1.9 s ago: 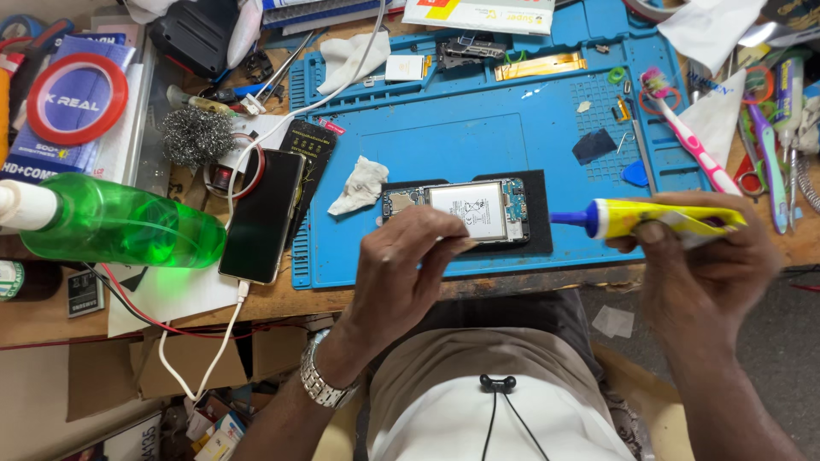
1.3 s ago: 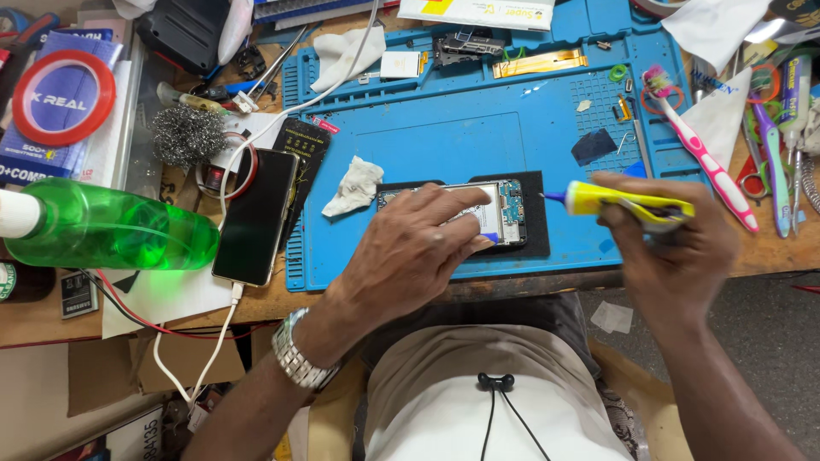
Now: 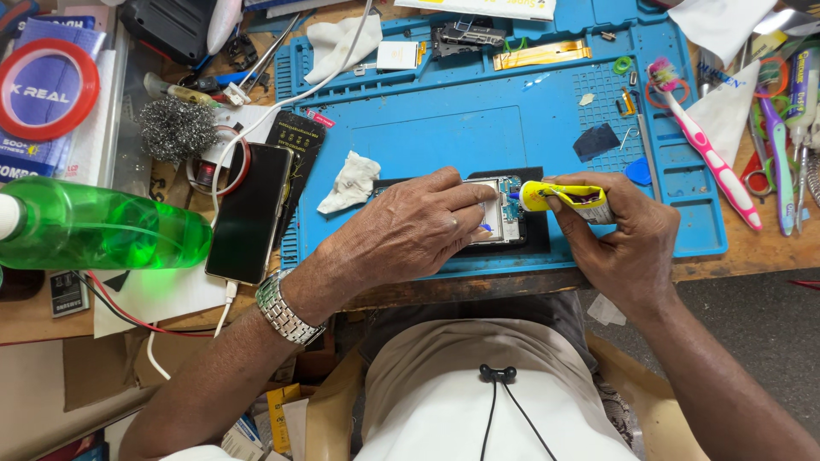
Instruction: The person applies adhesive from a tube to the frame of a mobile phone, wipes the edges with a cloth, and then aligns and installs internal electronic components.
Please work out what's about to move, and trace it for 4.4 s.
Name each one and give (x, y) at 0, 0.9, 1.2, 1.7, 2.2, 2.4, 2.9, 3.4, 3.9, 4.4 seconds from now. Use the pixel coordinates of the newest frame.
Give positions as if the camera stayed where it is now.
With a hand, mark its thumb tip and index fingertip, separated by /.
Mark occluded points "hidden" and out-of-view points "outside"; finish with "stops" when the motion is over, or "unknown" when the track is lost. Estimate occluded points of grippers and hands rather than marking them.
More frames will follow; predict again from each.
yellow glue tube: (561, 199) (558, 197) (558, 196) (557, 197) (554, 200) (557, 200) (608, 217) (584, 231) (582, 236) (582, 238)
small blue glue cap: (486, 228) (484, 227) (482, 227) (481, 226) (482, 226) (481, 226) (469, 240) (483, 244) stops
left hand: (481, 235)/(469, 223) (480, 234)/(468, 218) (479, 234)/(465, 220) (480, 235)/(467, 219) (477, 232)/(464, 221) (477, 230)/(462, 221) (469, 252)/(476, 243) (483, 251)/(493, 251) stops
right hand: (553, 202)/(562, 179) (550, 202)/(557, 180) (550, 200)/(555, 180) (551, 201)/(553, 182) (550, 203)/(554, 186) (556, 202)/(563, 185) (598, 219)/(603, 206) (585, 227)/(575, 206) (583, 232)/(574, 210) (579, 238)/(574, 216)

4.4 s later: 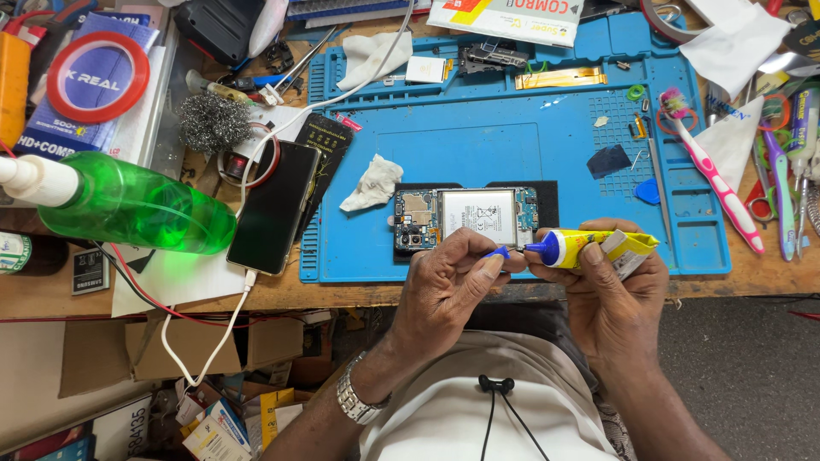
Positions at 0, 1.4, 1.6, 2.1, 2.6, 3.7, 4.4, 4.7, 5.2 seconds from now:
yellow glue tube: (593, 250) (581, 257) (576, 257) (574, 260) (573, 261) (451, 228) (482, 250) stops
small blue glue cap: (498, 254) (483, 251) (483, 252) (484, 254) (485, 258) hidden (549, 188) (534, 201) (529, 203)
left hand: (497, 258)/(505, 262) (483, 257)/(491, 254) (481, 259)/(490, 255) (480, 262)/(489, 256) (482, 266)/(491, 262) (484, 242)/(490, 223) (489, 251)/(474, 219) stops
right hand: (590, 249)/(586, 228) (582, 254)/(574, 228) (574, 256)/(560, 235) (575, 258)/(561, 240) (572, 262)/(557, 243) (518, 262)/(498, 239) (565, 187)/(563, 170) (553, 202)/(542, 184) (547, 206)/(540, 188)

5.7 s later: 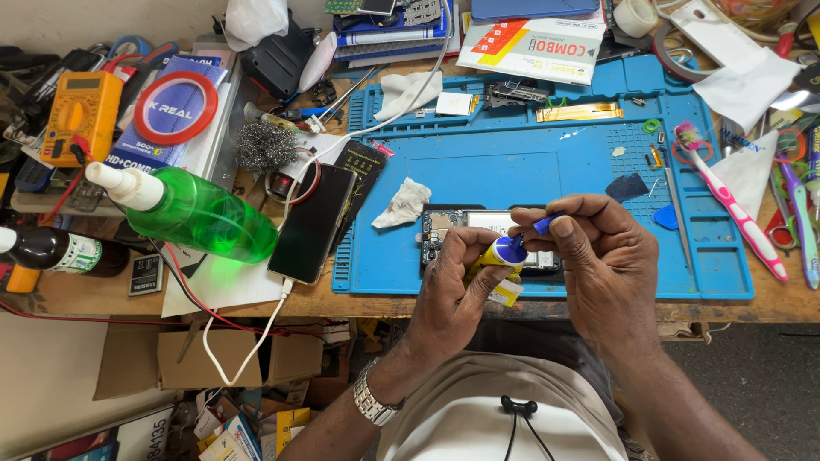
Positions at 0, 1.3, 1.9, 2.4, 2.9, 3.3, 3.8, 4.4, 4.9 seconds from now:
yellow glue tube: (500, 259) (500, 265) (488, 261) (481, 238) (360, 103) (348, 130) stops
small blue glue cap: (545, 225) (546, 226) (527, 260) (518, 235) (435, 164) (367, 106) stops
left hand: (505, 266)/(496, 245) (506, 271)/(497, 249) (500, 276)/(499, 246) (485, 249)/(484, 223) (397, 134)/(381, 108) (496, 247)/(523, 226) (499, 254)/(532, 232) (509, 267)/(513, 225) (489, 281)/(479, 233)
right hand: (557, 222)/(548, 207) (557, 222)/(549, 209) (537, 257)/(542, 249) (534, 236)/(536, 229) (578, 245)/(572, 223) (582, 249)/(572, 226) (581, 249)/(573, 226) (568, 257)/(540, 225) (569, 257)/(535, 226)

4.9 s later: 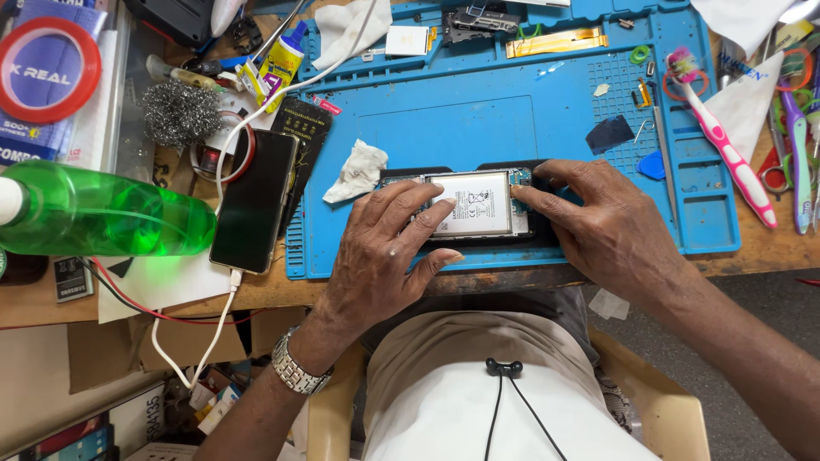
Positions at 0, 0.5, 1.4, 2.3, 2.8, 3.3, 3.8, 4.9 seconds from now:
left hand: (462, 259)/(449, 201) (465, 262)/(456, 207) (484, 261)/(484, 206) (485, 242)/(499, 195) (492, 237)/(504, 201) (484, 232)/(486, 193) (456, 257)/(440, 214) (462, 271)/(448, 221)
right hand: (554, 219)/(516, 187) (545, 232)/(521, 201) (546, 224)/(507, 193) (551, 214)/(514, 192) (560, 205)/(530, 184) (542, 217)/(516, 191) (524, 202)/(527, 191) (533, 204)/(520, 194)

